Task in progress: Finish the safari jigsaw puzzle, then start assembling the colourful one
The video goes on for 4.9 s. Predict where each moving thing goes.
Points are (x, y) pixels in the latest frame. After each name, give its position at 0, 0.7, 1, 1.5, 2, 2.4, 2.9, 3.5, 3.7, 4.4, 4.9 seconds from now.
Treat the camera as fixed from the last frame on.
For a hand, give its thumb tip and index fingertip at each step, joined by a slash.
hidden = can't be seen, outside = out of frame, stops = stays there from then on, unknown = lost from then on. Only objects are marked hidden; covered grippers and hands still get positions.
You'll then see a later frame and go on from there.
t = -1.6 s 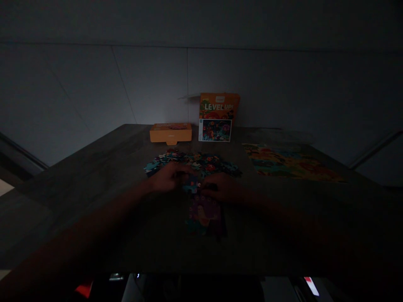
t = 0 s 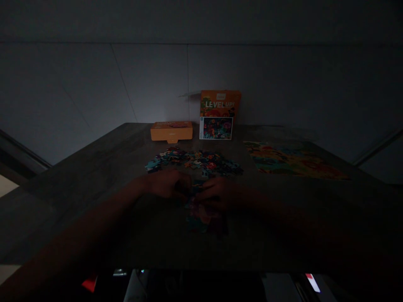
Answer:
left hand: (185, 202)/(187, 194) (186, 203)/(188, 197) (186, 203)/(189, 197) (187, 204)/(188, 196) (185, 205)/(187, 197) (185, 205)/(186, 197) (185, 205)/(186, 197) (185, 204)/(186, 197) (185, 179)/(182, 180) (173, 161)/(173, 156) (171, 156)/(171, 147)
right hand: (204, 203)/(195, 204) (202, 204)/(194, 204) (201, 202)/(193, 199) (201, 202)/(195, 202) (201, 202)/(195, 202) (201, 202)/(194, 203) (201, 202)/(195, 203) (206, 192)/(200, 192) (205, 191)/(200, 190) stops

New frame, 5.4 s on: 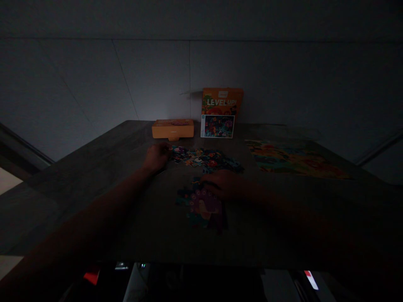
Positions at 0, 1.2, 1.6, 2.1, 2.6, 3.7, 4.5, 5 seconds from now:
joined puzzle section with purple peacock: (205, 206) (205, 206) (205, 206) (209, 205) (205, 193) (201, 188) stops
left hand: (171, 151)/(171, 150) (169, 150)/(170, 150) (167, 151)/(164, 152) (200, 206)/(208, 190) (199, 199)/(211, 178) (197, 181)/(202, 171) (197, 182)/(201, 173) (183, 157)/(181, 152)
right hand: (206, 187)/(202, 185) (206, 188)/(202, 185) (219, 171)/(218, 172) (225, 197)/(233, 193) (213, 191)/(221, 185) (219, 170)/(226, 173) (222, 161)/(227, 155) (234, 147)/(234, 149)

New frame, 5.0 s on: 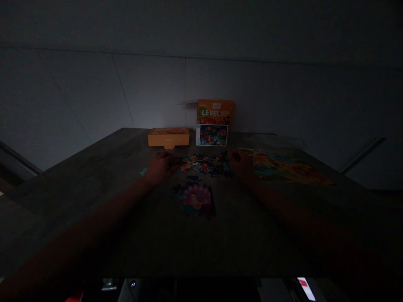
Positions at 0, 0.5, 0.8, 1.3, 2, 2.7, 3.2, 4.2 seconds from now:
puzzle piece with white patch: hidden hidden (157, 162) (146, 157) (142, 161) (137, 166) stops
turquoise patterned puzzle piece: hidden hidden hidden hidden (158, 163) (147, 150) hidden hidden
left hand: (179, 166)/(177, 161) (169, 166)/(163, 161) (163, 163)/(160, 159) (148, 154)/(146, 152) (163, 169)/(154, 168) (151, 153)/(145, 161) (157, 159)/(147, 153) (177, 171)/(177, 162)
right hand: (228, 155)/(228, 157) (220, 164)/(221, 163) (220, 164)/(221, 163) (221, 164)/(222, 164) stops

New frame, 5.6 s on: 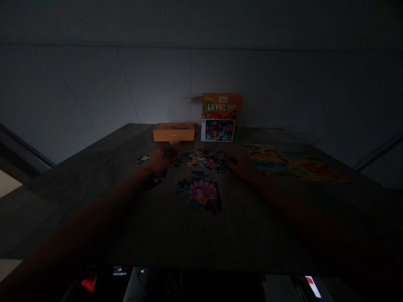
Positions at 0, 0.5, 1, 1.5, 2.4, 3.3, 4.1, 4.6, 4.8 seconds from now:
right hand: (228, 162)/(226, 160) (228, 162)/(226, 160) (228, 161)/(226, 159) (196, 158)/(192, 151) (196, 158)/(193, 156) (201, 162)/(198, 160) (192, 159)/(191, 149) (200, 165)/(198, 156) (200, 166)/(200, 160)

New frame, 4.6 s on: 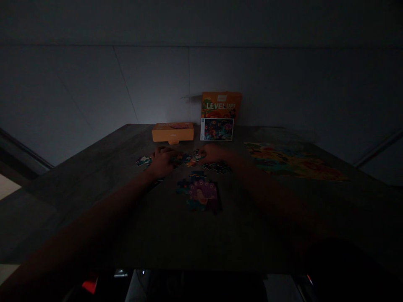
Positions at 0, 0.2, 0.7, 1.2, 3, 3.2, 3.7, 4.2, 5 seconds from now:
left hand: (174, 164)/(181, 154) (174, 166)/(184, 155) (177, 165)/(184, 152) (174, 166)/(185, 152) (178, 169)/(193, 151) (179, 167)/(190, 153) (179, 170)/(193, 155) (177, 168)/(188, 158) (189, 169)/(194, 158)
right hand: (200, 164)/(198, 156) (200, 166)/(200, 160) (199, 161)/(198, 153) (208, 164)/(209, 160) (200, 149)/(206, 152) (201, 157)/(202, 156) (206, 161)/(209, 160) (206, 156)/(208, 153) (206, 150)/(209, 155)

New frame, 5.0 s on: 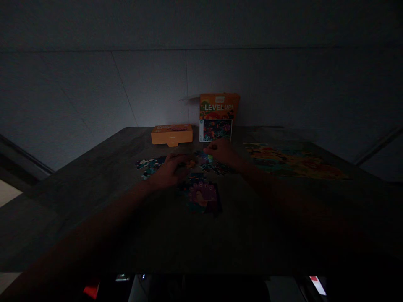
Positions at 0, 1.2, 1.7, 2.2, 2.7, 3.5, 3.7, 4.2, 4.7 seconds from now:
blue, green and purple puzzle piece: (207, 157) (200, 170) (201, 170) (201, 171) (203, 187) (215, 226) stops
left hand: (188, 171)/(193, 160) (200, 181)/(199, 182) (200, 180)/(195, 182) (200, 181)/(198, 183) (202, 201)/(205, 200) (203, 217)/(212, 219) (202, 216)/(210, 220) (203, 217)/(210, 221) (201, 214)/(211, 215)
right hand: (204, 152)/(208, 156) (206, 173)/(209, 179) (207, 172)/(211, 178) (207, 173)/(210, 179) (207, 180)/(206, 181) (218, 217)/(228, 214) (222, 222)/(232, 214) (222, 225)/(230, 215) (222, 224)/(223, 217)

